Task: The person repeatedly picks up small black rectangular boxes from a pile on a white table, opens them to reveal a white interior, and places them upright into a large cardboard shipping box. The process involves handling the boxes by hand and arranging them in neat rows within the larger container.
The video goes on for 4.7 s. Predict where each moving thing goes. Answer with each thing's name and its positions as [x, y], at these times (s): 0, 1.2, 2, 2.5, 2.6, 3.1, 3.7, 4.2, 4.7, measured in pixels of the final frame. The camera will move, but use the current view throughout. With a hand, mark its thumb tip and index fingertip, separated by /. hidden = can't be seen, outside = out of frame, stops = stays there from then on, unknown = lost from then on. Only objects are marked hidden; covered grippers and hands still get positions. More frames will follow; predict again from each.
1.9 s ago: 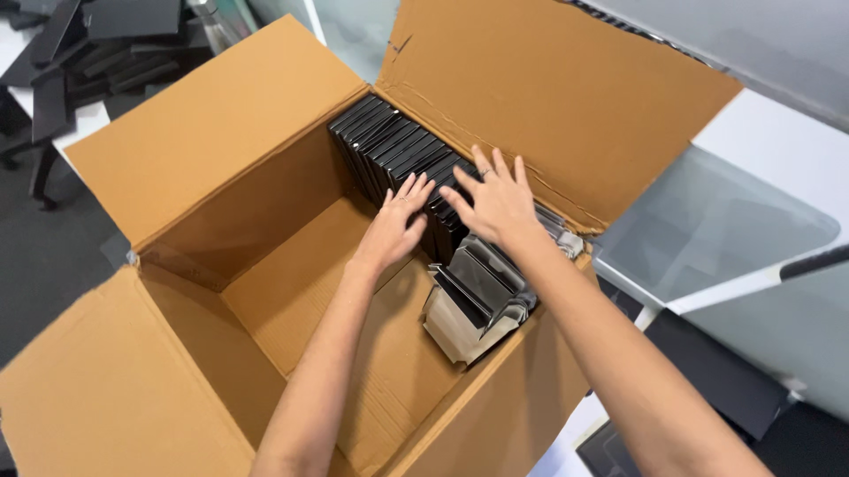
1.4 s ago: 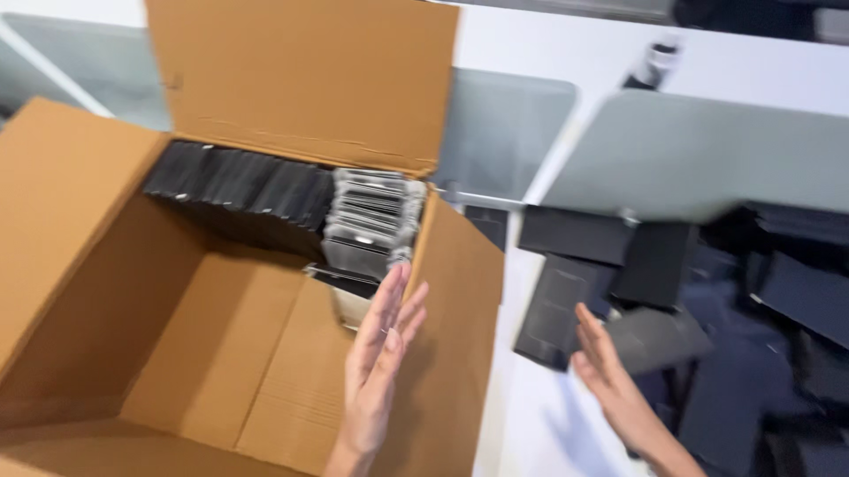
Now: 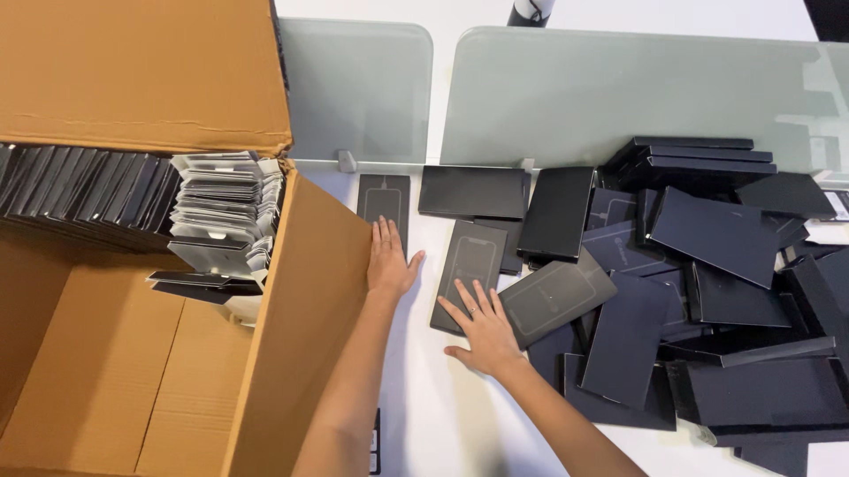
slim black phone-print box: [383, 208] [500, 254] [493, 371] [492, 377] [493, 371] [494, 359] [492, 352] stops
left hand: [423, 252]/[389, 221] [504, 273]/[497, 260] [476, 411]/[489, 391] [484, 425]/[492, 404] [485, 420]/[486, 393] [484, 390]/[485, 367] [475, 391]/[463, 339] [471, 378]/[477, 341] [459, 375]/[470, 340]
right hand: [443, 352]/[439, 297] [503, 301]/[519, 256] [504, 421]/[504, 391] [506, 424]/[503, 398] [508, 416]/[504, 392] [505, 399]/[503, 378] [509, 353]/[507, 351] [498, 384]/[512, 359] [524, 373]/[519, 356]

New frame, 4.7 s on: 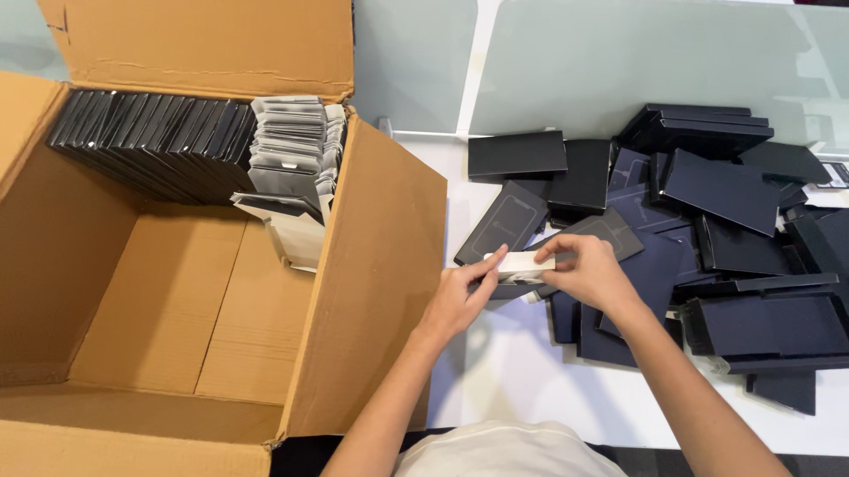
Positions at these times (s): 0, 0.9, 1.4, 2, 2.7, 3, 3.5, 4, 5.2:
right hand: [548, 276]/[543, 263] [522, 290]/[517, 269] [504, 316]/[500, 280] [542, 264]/[559, 260] [549, 260]/[550, 252] [560, 261]/[555, 249] [559, 269]/[540, 268] [553, 277]/[525, 273] [544, 275]/[522, 275]

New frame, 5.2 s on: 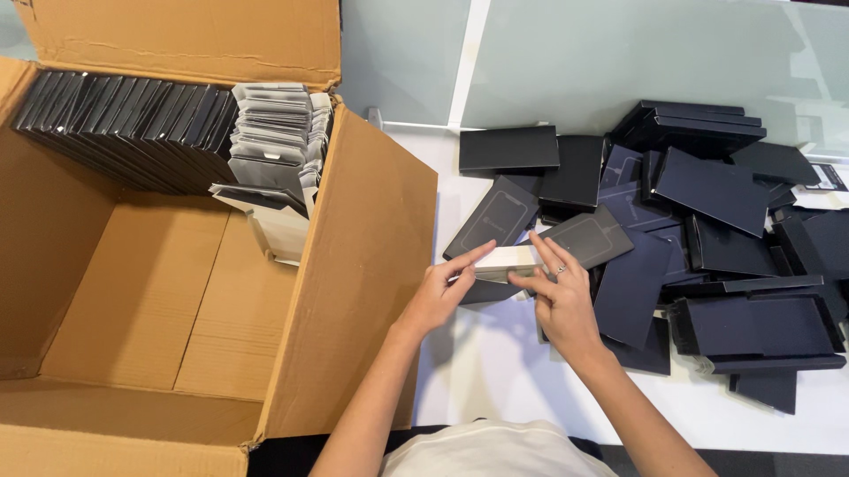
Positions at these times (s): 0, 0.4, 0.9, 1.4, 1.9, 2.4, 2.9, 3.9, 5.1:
slim black phone-print box: [499, 278] [499, 278] [504, 281] [506, 281] [507, 281] [504, 280] [523, 281] [378, 81] [194, 62]
left hand: [472, 270]/[490, 244] [475, 270]/[492, 249] [478, 271]/[493, 249] [491, 274]/[491, 249] [493, 274]/[493, 259] [493, 287]/[493, 267] [506, 298]/[507, 278] [202, 147]/[198, 130] [215, 157]/[184, 109]
right hand: [535, 278]/[512, 277] [542, 299]/[514, 287] [562, 264]/[559, 246] [542, 272]/[540, 256] [542, 270]/[538, 257] [537, 281]/[534, 265] [491, 302]/[531, 248] [384, 106]/[439, 18] [160, 16]/outside

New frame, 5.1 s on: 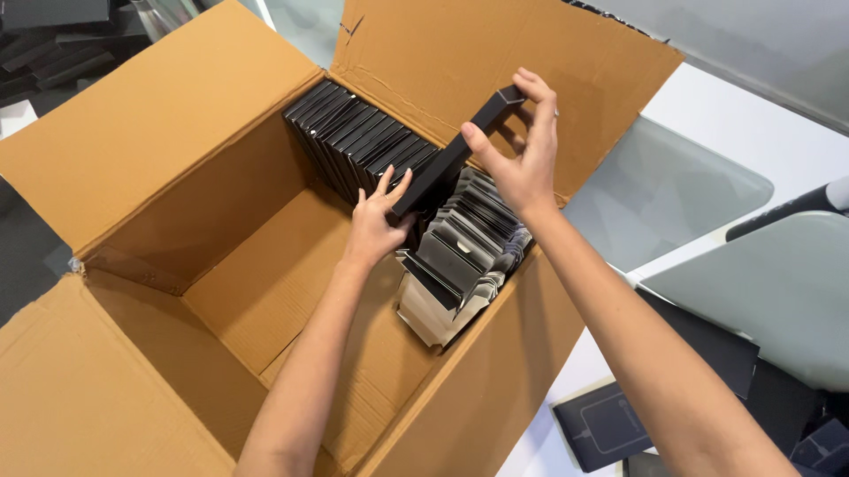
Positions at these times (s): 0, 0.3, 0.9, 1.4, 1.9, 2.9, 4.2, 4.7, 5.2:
slim black phone-print box: [454, 155] [433, 157] [429, 193] stops
left hand: [412, 223]/[413, 175] [404, 226]/[419, 186] [402, 229]/[418, 183] [369, 216]/[368, 194] [420, 304]/[411, 253] [376, 182]/[408, 228] [358, 192]/[376, 217] [355, 187]/[345, 201] [339, 177]/[334, 183]
right hand: [464, 128]/[514, 79] [419, 150]/[445, 92] [416, 197]/[430, 176] [419, 179]/[426, 186] [511, 188]/[500, 176] [512, 199]/[507, 186] [510, 200]/[509, 183] stops

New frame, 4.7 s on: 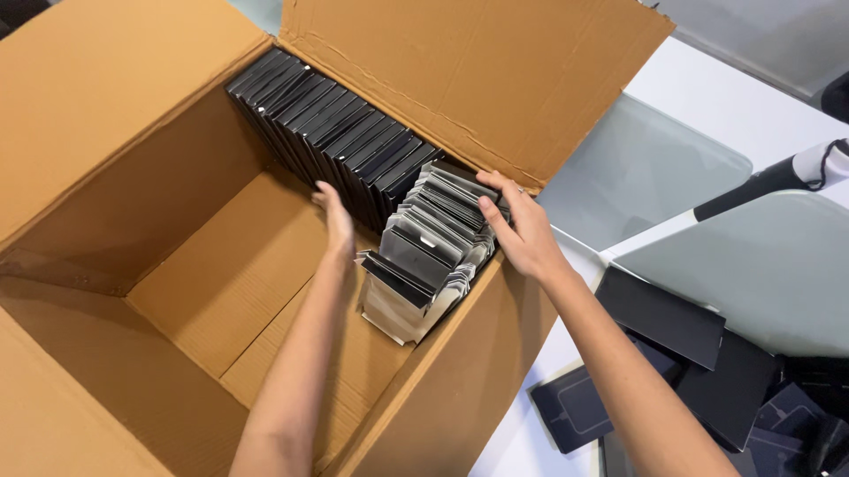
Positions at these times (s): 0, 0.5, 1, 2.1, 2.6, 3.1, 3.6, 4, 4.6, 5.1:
left hand: [320, 181]/[312, 194] [301, 171]/[298, 176] [264, 141]/[276, 147] [236, 130]/[248, 131] [317, 280]/[322, 293] [423, 333]/[357, 262] [436, 324]/[368, 257] [437, 321]/[370, 255] [408, 336]/[340, 260] outside
right hand: [486, 201]/[484, 177] [485, 198]/[484, 175] [483, 197]/[485, 172] [484, 195]/[486, 170] [489, 200]/[491, 171] [499, 306]/[511, 271] [489, 345]/[502, 306] [484, 349]/[501, 307] [503, 376]/[519, 331] [590, 476]/[584, 443]

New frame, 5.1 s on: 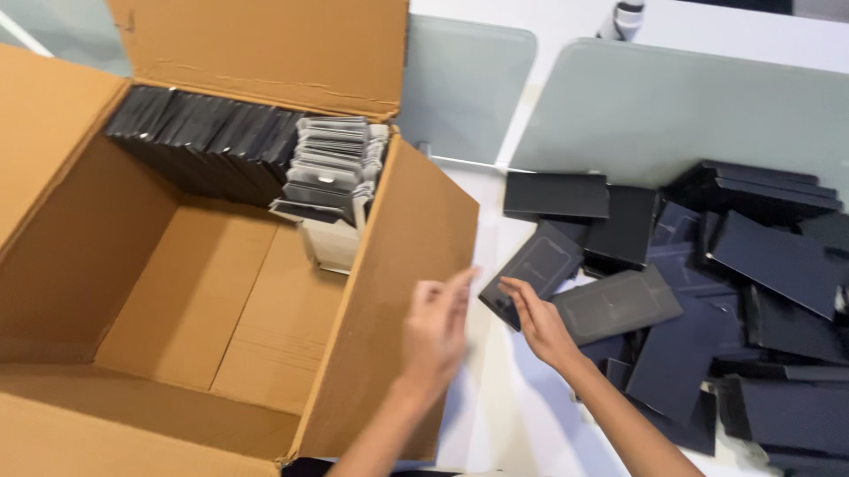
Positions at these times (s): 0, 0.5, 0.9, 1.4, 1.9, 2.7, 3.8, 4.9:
slim black phone-print box: [533, 273] [544, 280] [553, 291] [564, 325] [570, 344] [561, 347] [544, 339] [547, 341]
left hand: [462, 297]/[471, 272] [521, 288]/[507, 268] [537, 302]/[533, 294] [542, 330]/[537, 316] [567, 346]/[564, 323] [582, 368]/[541, 305] [537, 335]/[535, 316] [536, 322]/[533, 315]
right hand: [514, 294]/[506, 277] [560, 300]/[571, 287] [572, 292]/[578, 284] [604, 306]/[604, 288] [579, 341]/[582, 323] [548, 348]/[563, 309] [568, 337]/[558, 316] [579, 334]/[584, 297]

